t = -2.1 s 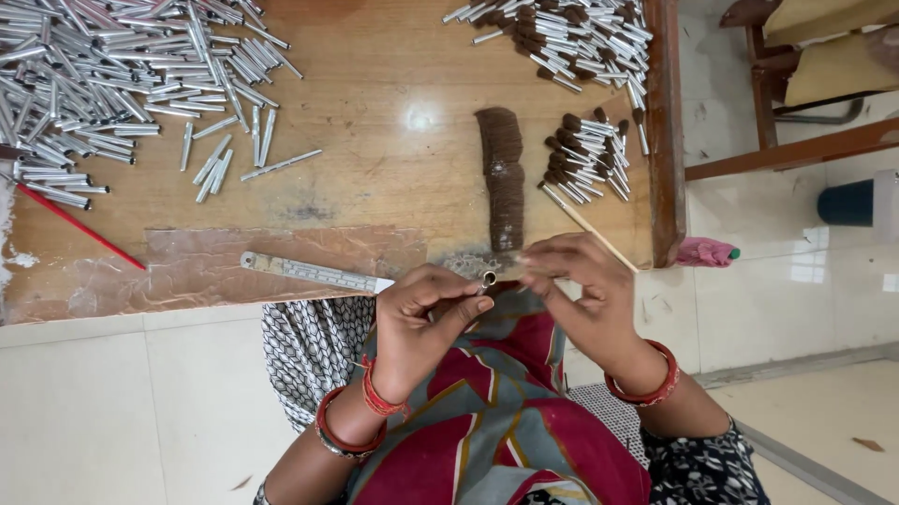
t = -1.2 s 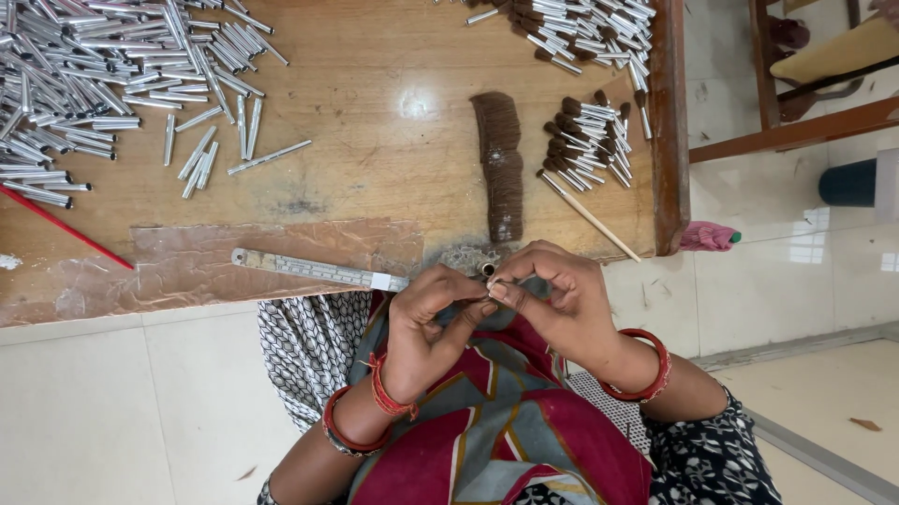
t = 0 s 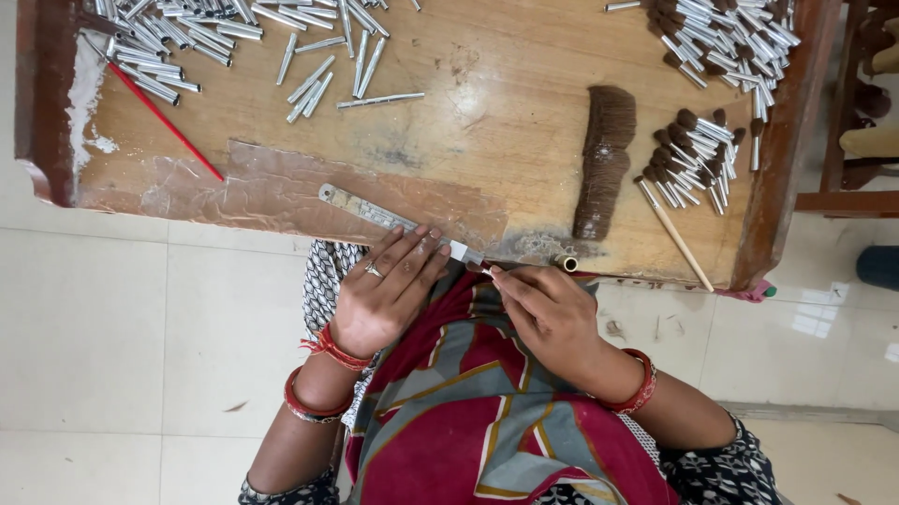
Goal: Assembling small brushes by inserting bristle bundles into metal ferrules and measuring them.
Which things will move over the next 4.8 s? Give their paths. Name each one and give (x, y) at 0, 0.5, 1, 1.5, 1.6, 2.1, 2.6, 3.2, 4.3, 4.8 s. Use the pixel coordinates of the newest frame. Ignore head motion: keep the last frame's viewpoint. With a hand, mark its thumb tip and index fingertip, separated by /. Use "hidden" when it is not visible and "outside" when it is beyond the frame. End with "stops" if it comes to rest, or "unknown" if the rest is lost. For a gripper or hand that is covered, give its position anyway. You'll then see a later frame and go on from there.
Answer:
small brush head with silver ferrule: (490, 274) (491, 277) (698, 195) hidden hidden hidden hidden hidden hidden hidden
brown bristle bundle: hidden hidden hidden hidden (593, 252) (594, 248) (591, 260) (577, 269) (566, 317) (570, 280)
left hand: (438, 272)/(444, 245) (444, 274)/(452, 248) (558, 241)/(562, 225) (591, 245)/(599, 237) (588, 242)/(598, 235) (584, 245)/(591, 231) (585, 246)/(594, 221) (538, 248)/(527, 234) (566, 324)/(566, 322) (563, 288)/(555, 253)
right hand: (503, 291)/(494, 270) (506, 298)/(496, 275) (693, 217)/(701, 197) (622, 284)/(601, 258) (621, 284)/(599, 260) (598, 274)/(594, 259) (598, 287)/(593, 273) (597, 291)/(590, 266) (576, 333)/(584, 317) (595, 292)/(595, 278)

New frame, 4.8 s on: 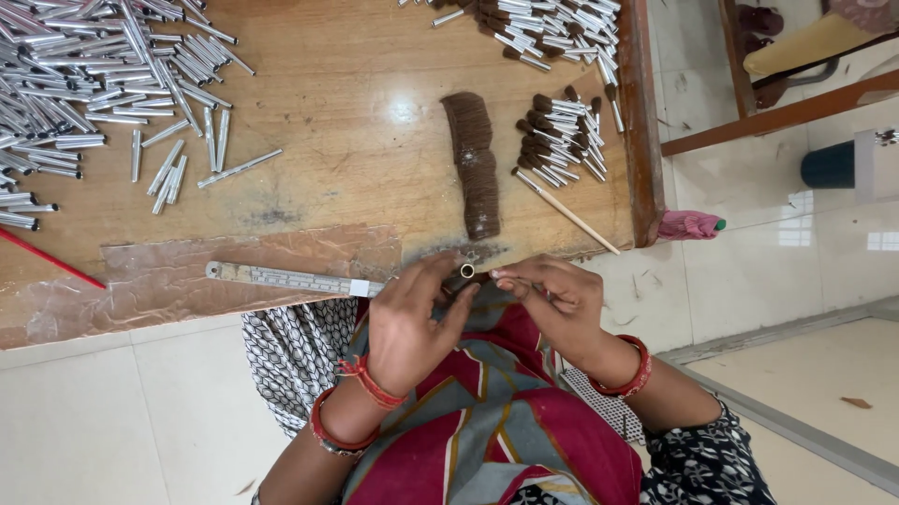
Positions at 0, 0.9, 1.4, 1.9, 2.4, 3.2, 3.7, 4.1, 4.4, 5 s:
brown bristle bundle: (475, 281) (478, 276) (481, 272) (478, 268) (477, 275) (473, 268) (473, 266) (469, 264) (483, 277) (475, 314)
left hand: (468, 292)/(447, 262) (465, 290)/(460, 256) (457, 293)/(446, 241) (358, 264)/(332, 247) (462, 293)/(445, 275) (474, 282)/(461, 265) (461, 282)/(459, 262) (464, 279)/(458, 269) (470, 303)/(458, 282) (471, 320)/(476, 322)
right hand: (507, 283)/(501, 270) (489, 304)/(486, 265) (480, 282)/(471, 255) (475, 279)/(471, 254) (483, 283)/(473, 260) (488, 282)/(473, 254) (479, 283)/(468, 253) (473, 270)/(469, 257) (501, 283)/(494, 277) (495, 320)/(487, 308)

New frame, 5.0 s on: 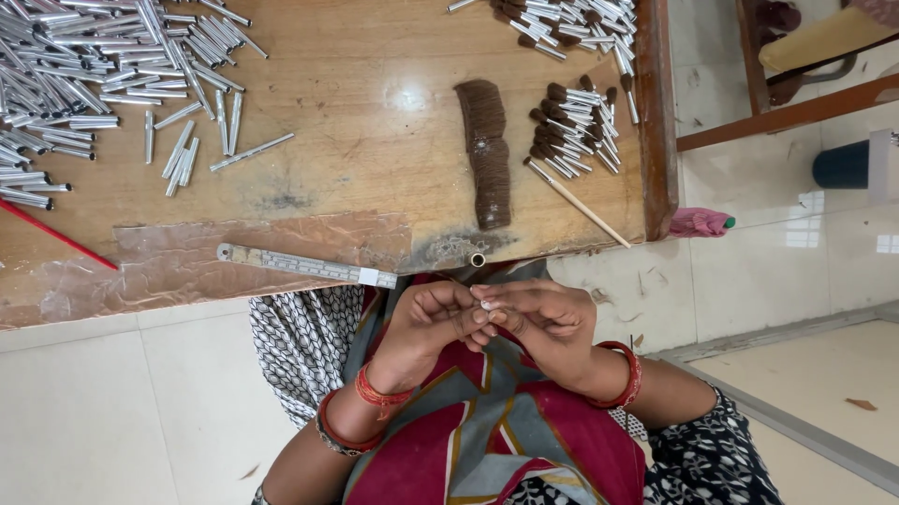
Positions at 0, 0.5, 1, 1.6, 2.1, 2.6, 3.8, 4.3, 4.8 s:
brown bristle bundle: (482, 307) (488, 316) (477, 317) (487, 312) (489, 308) (497, 289) (483, 306) (486, 307) (491, 309)
silver metal ferrule: (177, 174) (177, 174) (177, 174) (177, 174) (202, 196) (498, 327) (473, 303) stops
left hand: (478, 313)/(482, 315) (472, 313)/(473, 316) (476, 322)/(478, 321) (175, 197)/(167, 199) (197, 223)/(203, 199) (496, 336)/(498, 322) (459, 298)/(454, 289) stops
right hand: (502, 314)/(494, 301) (502, 326)/(492, 300) (499, 327)/(482, 314) (506, 312)/(495, 298) (508, 307)/(497, 296) (521, 292)/(514, 280) (495, 312)/(493, 297) (494, 314)/(486, 291) (486, 335)/(491, 268)

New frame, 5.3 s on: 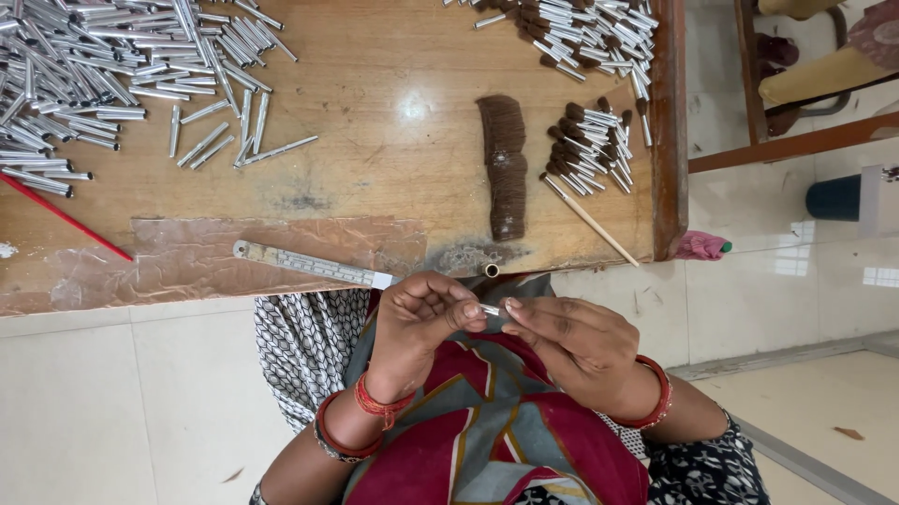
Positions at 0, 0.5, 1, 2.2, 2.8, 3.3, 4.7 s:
brown bristle bundle: (501, 313) hidden hidden hidden hidden hidden (418, 289)
silver metal ferrule: (487, 309) (489, 304) (481, 299) (462, 262) (478, 272) (487, 282) (436, 293)
thin wooden-handled stick: (590, 222) (590, 222) (590, 222) (535, 293) (587, 224) (590, 217) (590, 217)
left hand: (469, 307)/(465, 298) (469, 308)/(461, 297) (481, 313)/(480, 291) (458, 270)/(450, 257) (477, 283)/(471, 265) (488, 298)/(480, 286) (368, 299)/(370, 278)
right hand: (512, 330)/(512, 304) (497, 337)/(506, 299) (499, 312)/(505, 298) (530, 299)/(521, 285) (583, 237)/(582, 218) (496, 287)/(498, 275) (455, 304)/(440, 288)

